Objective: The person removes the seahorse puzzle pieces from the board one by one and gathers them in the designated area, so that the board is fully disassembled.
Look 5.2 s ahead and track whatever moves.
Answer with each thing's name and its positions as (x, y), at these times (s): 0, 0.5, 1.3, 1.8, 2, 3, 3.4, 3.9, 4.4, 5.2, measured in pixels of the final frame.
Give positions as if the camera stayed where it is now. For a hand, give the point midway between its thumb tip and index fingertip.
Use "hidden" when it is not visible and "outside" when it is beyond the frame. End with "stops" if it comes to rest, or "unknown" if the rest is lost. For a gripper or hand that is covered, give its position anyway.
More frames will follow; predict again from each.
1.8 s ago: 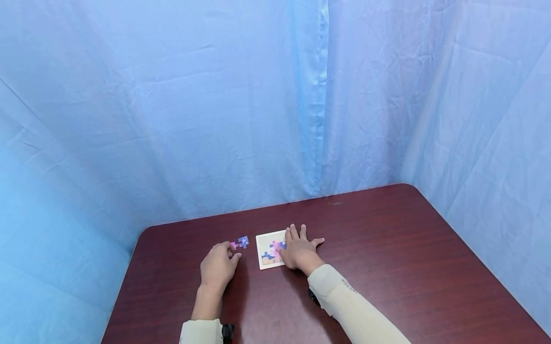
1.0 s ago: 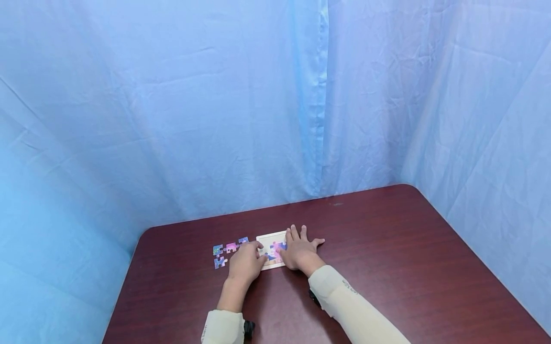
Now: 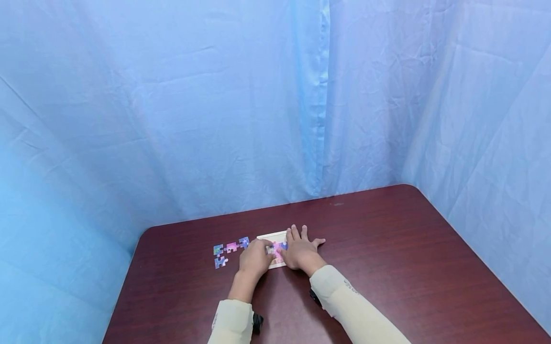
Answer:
pink seahorse body puzzle piece: (277, 248) (277, 248) (277, 249) (278, 249) (278, 249) (269, 246) (262, 248) (252, 250) (241, 256) (233, 259)
left hand: (277, 248) (277, 248) (277, 248) (278, 248) (278, 247) (273, 245) (267, 248) (257, 251) (245, 254) (234, 254)

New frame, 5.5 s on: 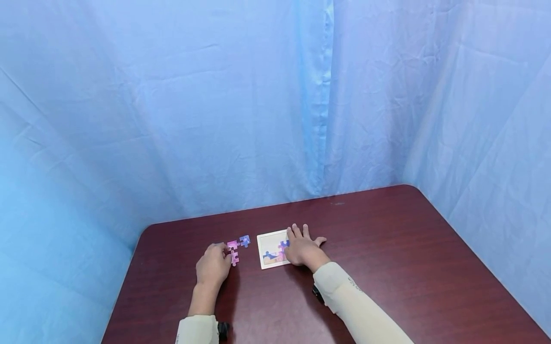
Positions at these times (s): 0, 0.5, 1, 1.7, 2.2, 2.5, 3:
left hand: (235, 251) (243, 249) (262, 253) (281, 256) (280, 255) (283, 249) (289, 245)

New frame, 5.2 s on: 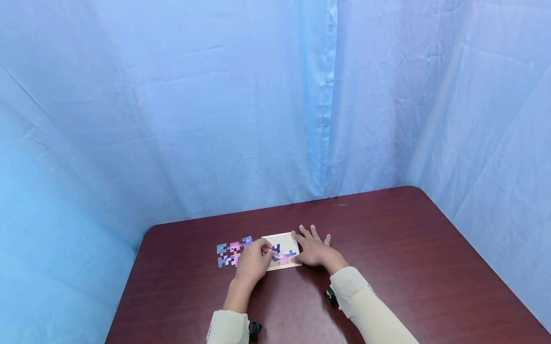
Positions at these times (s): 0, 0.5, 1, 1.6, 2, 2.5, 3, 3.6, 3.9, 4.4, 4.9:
blue-purple puzzle piece: (275, 249) (259, 252) (251, 253) stops
left hand: (277, 250) (261, 252) (252, 252) (249, 250) (252, 248) (269, 253) (276, 257) stops

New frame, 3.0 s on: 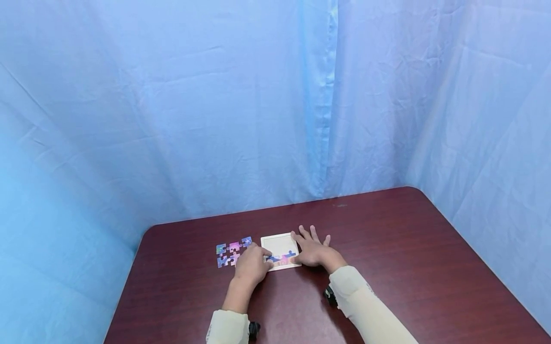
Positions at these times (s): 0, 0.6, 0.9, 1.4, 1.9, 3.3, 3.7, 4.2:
blue and peach corner puzzle piece: (274, 261) (272, 260) (273, 260) (273, 261) (272, 260) (237, 274) (231, 275) (228, 273)
left hand: (276, 257) (276, 257) (275, 257) (276, 257) (275, 257) (243, 266) (235, 269) (231, 267)

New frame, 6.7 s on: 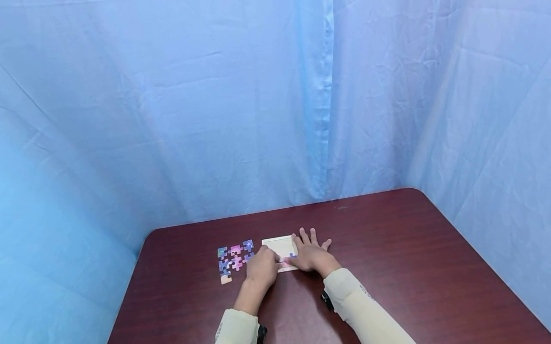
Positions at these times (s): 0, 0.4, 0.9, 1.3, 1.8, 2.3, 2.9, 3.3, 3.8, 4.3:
pink and peach puzzle piece: (284, 264) (284, 263) (284, 262) (277, 260) (275, 261) (275, 263) (270, 263) (261, 265) (248, 267) (241, 272)
left hand: (286, 261) (283, 260) (284, 259) (280, 259) (278, 257) (280, 258) (274, 258) (265, 261) (251, 262) (241, 267)

